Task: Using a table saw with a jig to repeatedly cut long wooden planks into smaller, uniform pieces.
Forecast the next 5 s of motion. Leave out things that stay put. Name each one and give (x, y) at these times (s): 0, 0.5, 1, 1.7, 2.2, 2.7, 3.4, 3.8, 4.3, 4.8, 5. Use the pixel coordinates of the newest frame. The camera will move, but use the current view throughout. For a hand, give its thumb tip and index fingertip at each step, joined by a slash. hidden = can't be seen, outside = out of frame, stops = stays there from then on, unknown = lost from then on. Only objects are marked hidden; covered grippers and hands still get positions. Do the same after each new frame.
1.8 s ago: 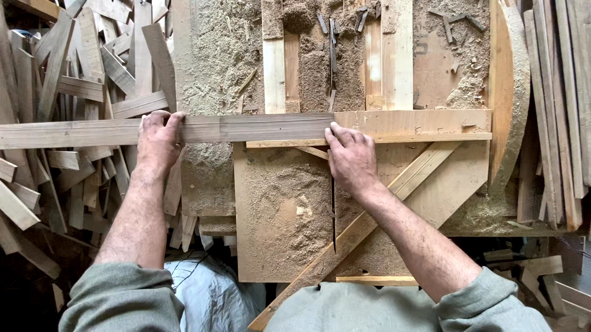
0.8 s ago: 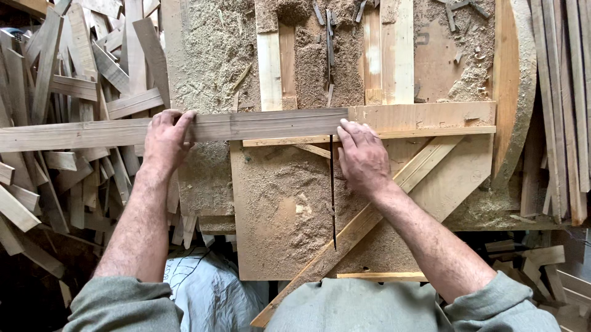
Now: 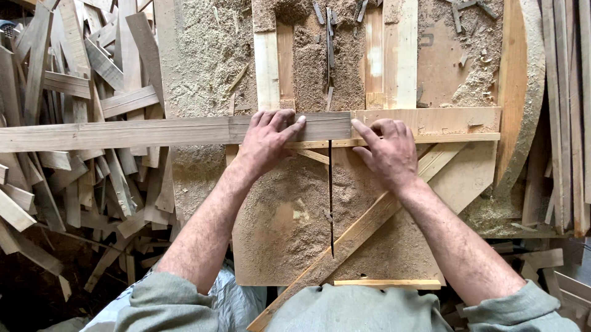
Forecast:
wooden crosscut sled jig: (347, 186) (347, 154) (347, 115) (346, 193) (348, 193) (344, 189) (345, 130) (346, 152) (349, 187) stops
long grey-brown plank: (166, 132) (169, 97) (161, 55) (160, 133) (219, 130) (215, 130) (202, 69) (171, 92) (197, 126) (244, 122) (245, 124)
short cut wood block: hidden hidden hidden hidden hidden hidden hidden hidden (323, 224) (324, 208) (324, 208)
left hand: (289, 157)/(302, 124) (289, 127)/(300, 90) (284, 84)/(303, 38) (319, 152)/(330, 126) (379, 146)/(385, 127) (332, 151)/(335, 119) (279, 98)/(287, 66) (277, 116)/(288, 88) (317, 141)/(324, 122) (368, 131)/(371, 117) (365, 136)/(369, 120)
right hand: (361, 147)/(356, 121) (352, 112)/(347, 89) (352, 70)/(348, 46) outside (506, 122)/(510, 104) (370, 142)/(368, 108) (375, 82)/(372, 50) (371, 95)/(373, 60) (355, 219)/(353, 208) (395, 163)/(403, 131) (376, 127)/(372, 99)

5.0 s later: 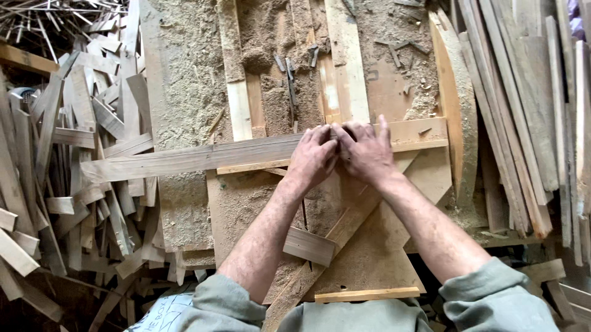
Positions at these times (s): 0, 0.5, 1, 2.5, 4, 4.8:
wooden crosscut sled jig: (321, 203) (316, 169) (316, 164) (318, 196) (323, 208) (317, 192)
long grey-brown plank: (226, 155) (218, 126) (193, 122) (259, 147) (291, 152) (293, 138)
left hand: (336, 157)/(337, 143) (257, 146)/(259, 118) (254, 140)/(257, 115) (267, 173)/(264, 141) (328, 166)/(331, 147) (257, 165)/(258, 137)
right hand: (342, 148)/(334, 124) (340, 128)/(330, 102) (334, 113)/(330, 88) (341, 154)/(333, 126) (357, 225)/(356, 215) (339, 150)/(332, 123)

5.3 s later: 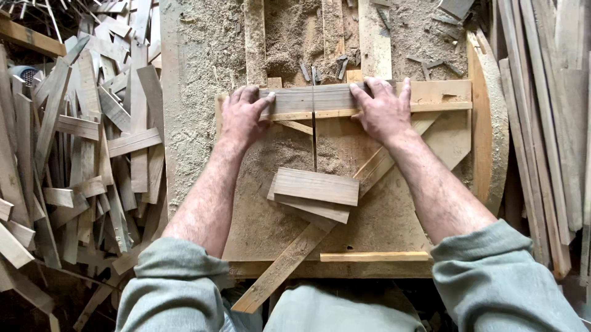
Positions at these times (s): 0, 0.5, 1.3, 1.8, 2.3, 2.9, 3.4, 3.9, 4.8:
wooden crosscut sled jig: (332, 159) (335, 231) (333, 238) stops
long grey-brown plank: (282, 100) (281, 171) (348, 164) (349, 169) (348, 200) (334, 277) outside outside hidden
short cut wood block: (312, 219) (312, 219) (312, 219) (312, 219) (312, 219) (291, 289) outside outside outside
short cut wood block: (312, 207) (312, 207) (312, 207) (312, 207) (312, 207) (292, 285) outside outside outside
short cut wood block: (317, 186) (317, 186) (317, 186) (317, 186) (317, 186) (290, 276) outside outside outside
short cut wood block: hidden (357, 168) (328, 251) (328, 251) (328, 251) (299, 287) outside outside outside
left hand: (268, 128)/(274, 98) (270, 193)/(274, 172) (346, 187)/(352, 166) (276, 195)/(270, 178) (279, 253)/(262, 252) (294, 285)/(294, 274) outside outside outside
right hand: (359, 116)/(352, 88) (368, 167)/(367, 159) (357, 195)/(355, 163) (363, 190)/(360, 162) (352, 217)/(359, 209) (340, 289)/(350, 285) outside outside outside

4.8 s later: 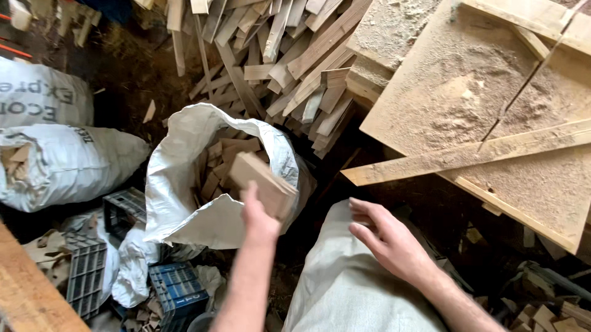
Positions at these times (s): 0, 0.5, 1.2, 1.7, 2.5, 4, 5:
wooden crosscut sled jig: (522, 111) (522, 111) (522, 111) (522, 111) (522, 111) (522, 111) (573, 38)
short plank with dark pointed end: hidden hidden outside outside (581, 46) outside outside
left hand: (251, 183)/(257, 184) (287, 137)/(293, 130) (521, 182)/(530, 174) outside (530, 83)/outside (486, 46)/(533, 7) outside
right hand: (352, 226)/(351, 201) (388, 207)/(393, 191) outside outside outside (547, 56)/(568, 27) outside

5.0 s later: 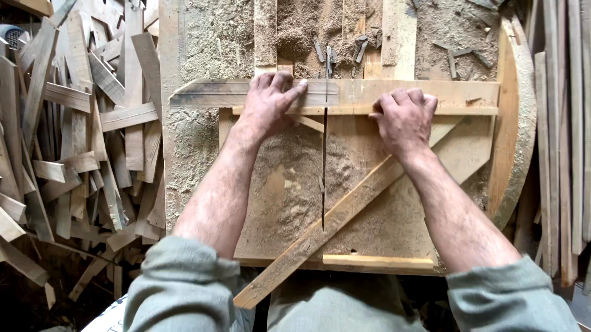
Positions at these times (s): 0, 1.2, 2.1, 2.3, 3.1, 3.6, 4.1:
wooden crosscut sled jig: (344, 157) (337, 235) (337, 235) (337, 235) (337, 198) (339, 160) (338, 206)
short plank with dark pointed end: (254, 93) (251, 173) (323, 173) (327, 172) (319, 137) (324, 96) (331, 143)
left hand: (290, 127)/(301, 90) (276, 194)/(282, 173) (370, 178)/(373, 170) (373, 181)/(377, 174) (284, 164)/(287, 135) (282, 127)/(288, 96) (289, 162)/(290, 134)
right hand: (376, 117)/(381, 108) (325, 176)/(328, 161) (526, 203)/(525, 192) (464, 194)/(471, 176) (370, 155)/(359, 128) (375, 113)/(365, 87) (367, 149)/(372, 124)

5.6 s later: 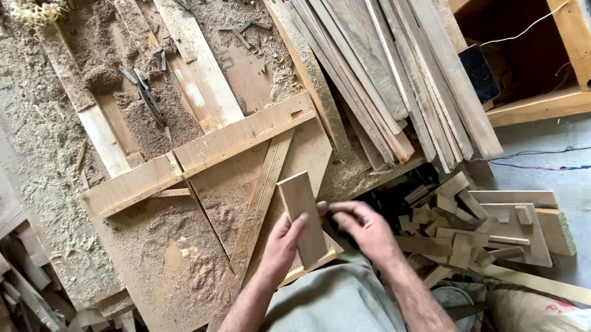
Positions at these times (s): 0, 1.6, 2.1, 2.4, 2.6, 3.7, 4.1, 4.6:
long pale plank: hidden (349, 223) outside outside (52, 316) outside (45, 269) (33, 238)
left hand: (305, 217)/(315, 207) outside outside/(49, 327) outside (68, 315)/(60, 321) outside (71, 298)/(37, 256) (43, 258)/(17, 224)
right hand: (342, 215)/(337, 204) (378, 274)/(366, 243) (246, 266)/(237, 254) (234, 247)/(230, 219) (219, 235)/(209, 218) (149, 260)/(146, 248) (233, 146)/(231, 139) (194, 168)/(195, 157)

